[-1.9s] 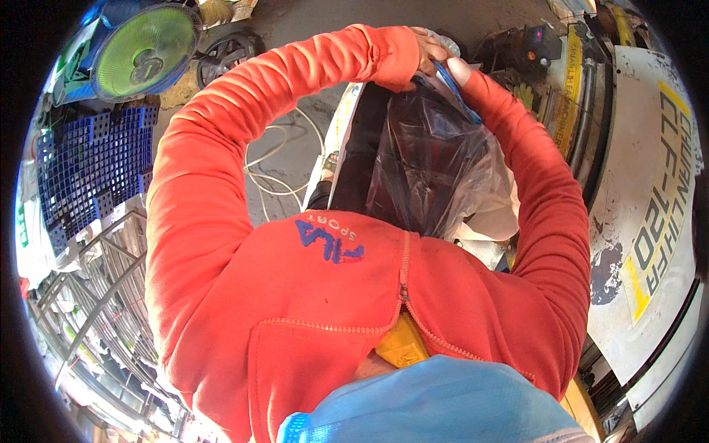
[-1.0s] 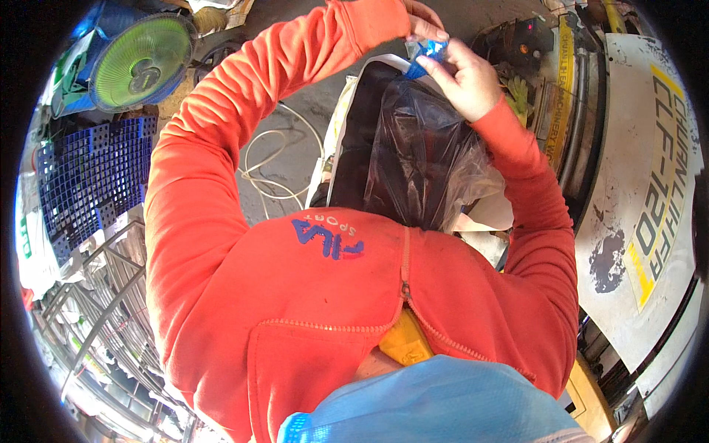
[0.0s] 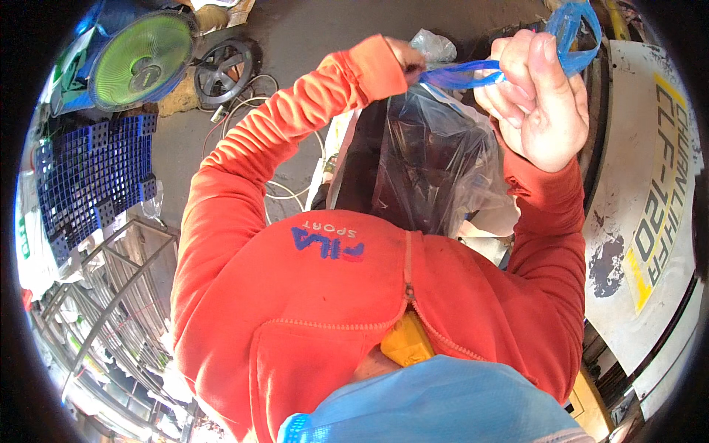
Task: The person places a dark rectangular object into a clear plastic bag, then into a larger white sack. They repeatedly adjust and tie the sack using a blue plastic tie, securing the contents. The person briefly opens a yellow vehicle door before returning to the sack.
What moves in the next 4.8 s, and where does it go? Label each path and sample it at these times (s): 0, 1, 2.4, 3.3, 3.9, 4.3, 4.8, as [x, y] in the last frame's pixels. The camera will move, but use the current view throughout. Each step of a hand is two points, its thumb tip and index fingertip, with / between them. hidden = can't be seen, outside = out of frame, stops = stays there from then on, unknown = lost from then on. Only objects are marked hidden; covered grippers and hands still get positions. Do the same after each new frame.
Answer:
blue plastic tie string: [476, 74] [543, 221] [499, 256] [444, 222] [452, 220] [453, 224] [467, 226]
white sack filled with plastic-covered black parts: [419, 161] [419, 161] [419, 161] [440, 166] [437, 170] [433, 169] [436, 180]
left hand: [417, 75]/[423, 71] [452, 175]/[434, 186] [432, 129]/[424, 144] [431, 170]/[431, 167] [441, 125]/[432, 142] [444, 126]/[426, 142] [449, 213]/[434, 210]
right hand: [553, 50]/[535, 101] [669, 260]/[639, 269] [448, 292]/[466, 273] [414, 235]/[430, 230] [425, 233]/[424, 226] [438, 235]/[435, 226] [432, 242]/[431, 232]

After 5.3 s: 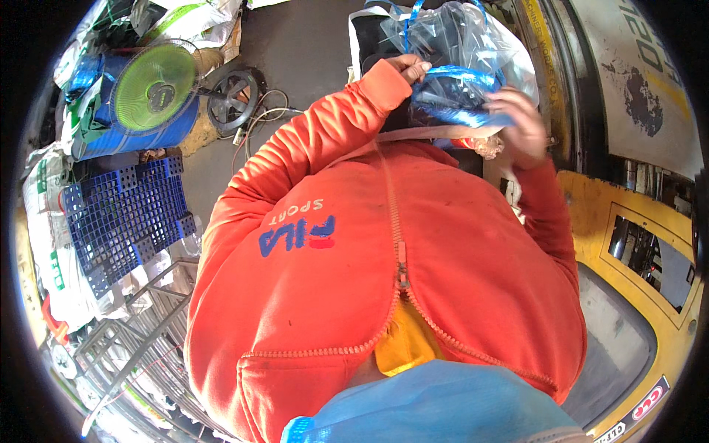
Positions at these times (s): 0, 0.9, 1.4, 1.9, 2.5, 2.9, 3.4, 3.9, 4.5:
blue plastic tie string: [465, 78] [519, 179] [570, 127] [548, 144] [468, 183] [422, 114] [414, 108] [425, 117] [431, 114]
left hand: [429, 65]/[424, 79] [431, 62]/[419, 72] [431, 62]/[420, 74] [422, 62]/[412, 72] [414, 123]/[408, 97] [410, 117]/[408, 109] [416, 119]/[413, 111] [410, 108]/[421, 102] [416, 100]/[420, 95]
right hand: [503, 122]/[497, 107] [637, 248]/[645, 231] unknown

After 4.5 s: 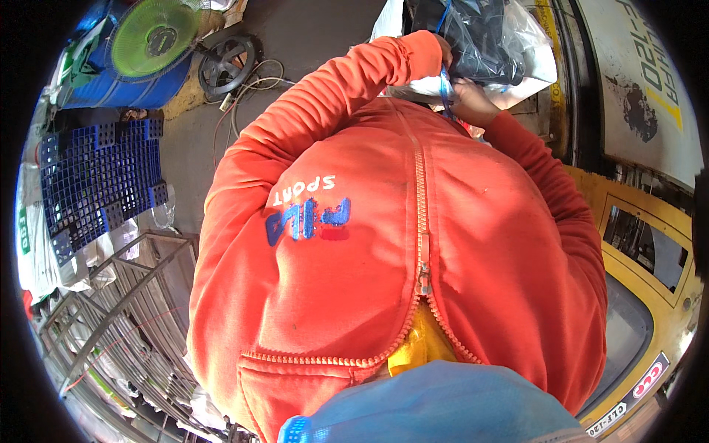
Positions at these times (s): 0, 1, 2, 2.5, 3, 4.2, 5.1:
blue plastic tie string: [446, 89] [437, 92] [543, 126] [530, 48] [523, 74] [525, 201] [466, 84]
white sack filled with plastic-covered black parts: [465, 50] [465, 50] [469, 51] [470, 46] [471, 47] [473, 52] [478, 36]
left hand: [434, 73]/[438, 69] [437, 85]/[434, 76] [439, 86]/[446, 76] [460, 81]/[448, 73] [473, 80]/[455, 72] [465, 72]/[454, 68] [467, 96]/[464, 107]

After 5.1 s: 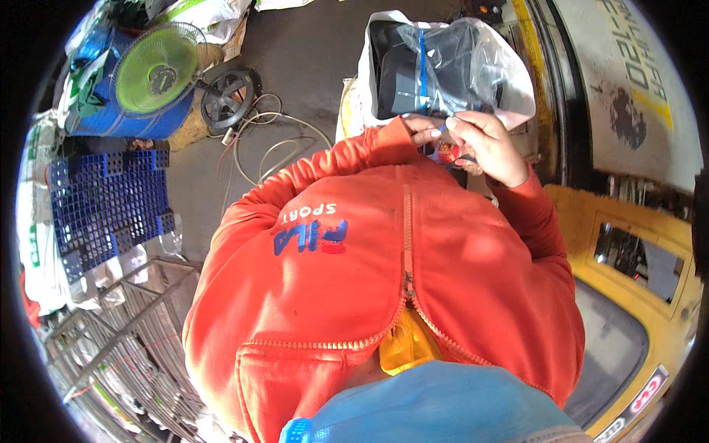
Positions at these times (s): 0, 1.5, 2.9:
blue plastic tie string: [434, 124] [440, 49] [451, 51]
left hand: [438, 135]/[437, 144] [443, 85]/[451, 89] [434, 42]/[427, 55]
right hand: [453, 116]/[457, 137] [389, 94]/[380, 87] [463, 34]/[453, 27]

